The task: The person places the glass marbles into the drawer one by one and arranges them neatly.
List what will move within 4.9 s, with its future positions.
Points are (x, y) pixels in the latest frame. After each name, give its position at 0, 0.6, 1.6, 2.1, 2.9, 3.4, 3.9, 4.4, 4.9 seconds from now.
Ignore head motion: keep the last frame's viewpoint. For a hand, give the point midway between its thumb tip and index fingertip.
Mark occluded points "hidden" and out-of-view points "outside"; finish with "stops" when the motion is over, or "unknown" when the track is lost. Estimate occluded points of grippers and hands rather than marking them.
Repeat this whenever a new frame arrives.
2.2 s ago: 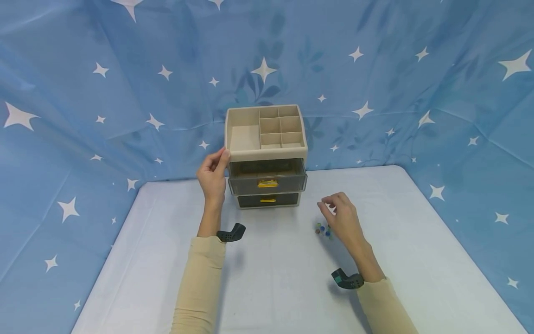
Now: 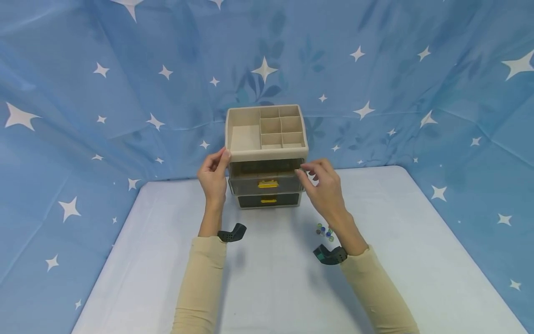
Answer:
green glass marble: (298, 170) (297, 171) hidden hidden (285, 186) stops
right hand: (303, 170) (304, 171) (310, 174) (315, 178) (323, 189) (326, 197) (332, 206) (335, 212) (336, 218)

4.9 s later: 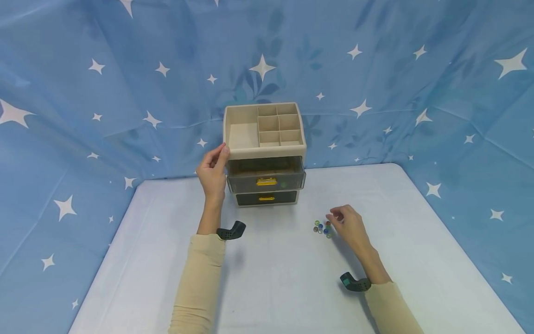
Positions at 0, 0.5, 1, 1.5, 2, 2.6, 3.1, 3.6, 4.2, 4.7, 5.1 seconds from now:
amber glass marble: (328, 224) (328, 223) (329, 223) (329, 222) (329, 222) (327, 213) (324, 207) (322, 200) (318, 188) (311, 175) (302, 170)
right hand: (334, 215) (335, 220) (335, 222) (335, 223) (335, 221) (331, 214) (330, 207) (327, 201) (324, 190) (316, 177) (307, 171)

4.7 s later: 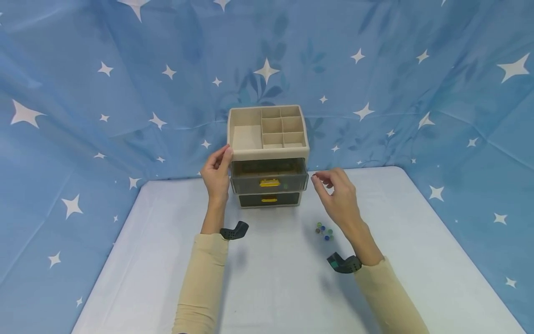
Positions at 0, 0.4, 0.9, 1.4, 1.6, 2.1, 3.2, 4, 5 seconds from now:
amber glass marble: (314, 176) (305, 172) (301, 170) (300, 170) hidden hidden hidden hidden hidden
right hand: (319, 178) (310, 172) (306, 171) (306, 171) (308, 171) (315, 177) (323, 198) (327, 210) (326, 221)

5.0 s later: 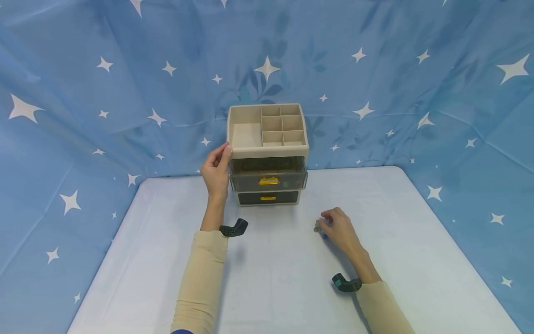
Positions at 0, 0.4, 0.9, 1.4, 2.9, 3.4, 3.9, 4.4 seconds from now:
yellow-green glass marble: (318, 223) (317, 223) (317, 223) (318, 221) (318, 198) (317, 189) (315, 180) (308, 171)
right hand: (325, 220) (323, 221) (323, 223) (323, 220) (322, 200) (322, 190) (321, 181) (313, 172)

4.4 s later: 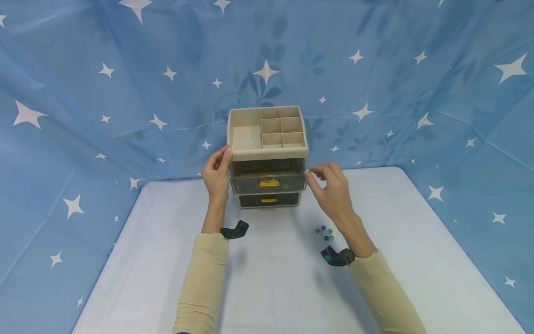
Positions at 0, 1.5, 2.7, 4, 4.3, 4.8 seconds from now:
right hand: (312, 173) (301, 172) (317, 182) (329, 205) (330, 211) (331, 215)

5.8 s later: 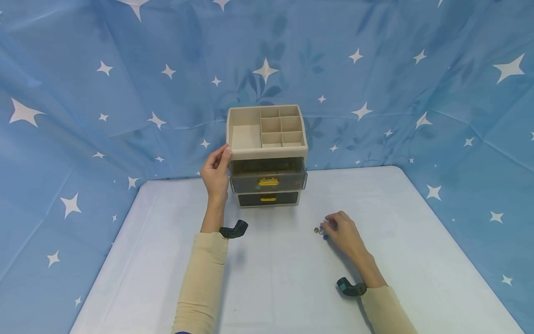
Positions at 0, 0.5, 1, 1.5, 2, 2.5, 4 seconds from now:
blue glass marble: (321, 227) (322, 226) (323, 226) (323, 221) (322, 214) (320, 205) (309, 171)
right hand: (329, 223) (328, 225) (328, 226) (328, 222) (326, 215) (325, 207) (315, 171)

